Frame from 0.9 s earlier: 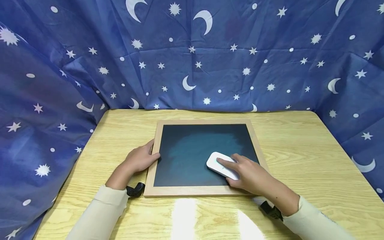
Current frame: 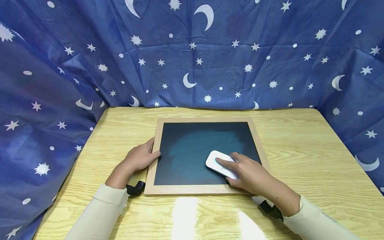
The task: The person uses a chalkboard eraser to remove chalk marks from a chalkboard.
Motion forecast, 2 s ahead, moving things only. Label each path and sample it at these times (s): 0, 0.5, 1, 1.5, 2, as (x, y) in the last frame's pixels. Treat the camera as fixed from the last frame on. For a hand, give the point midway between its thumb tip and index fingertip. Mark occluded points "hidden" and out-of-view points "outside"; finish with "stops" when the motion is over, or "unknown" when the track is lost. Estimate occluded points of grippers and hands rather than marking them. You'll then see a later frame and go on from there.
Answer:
white chalkboard eraser: (223, 165) (199, 171) (223, 154) (241, 148) (278, 138)
right hand: (220, 168) (197, 176) (220, 158) (240, 149) (276, 138)

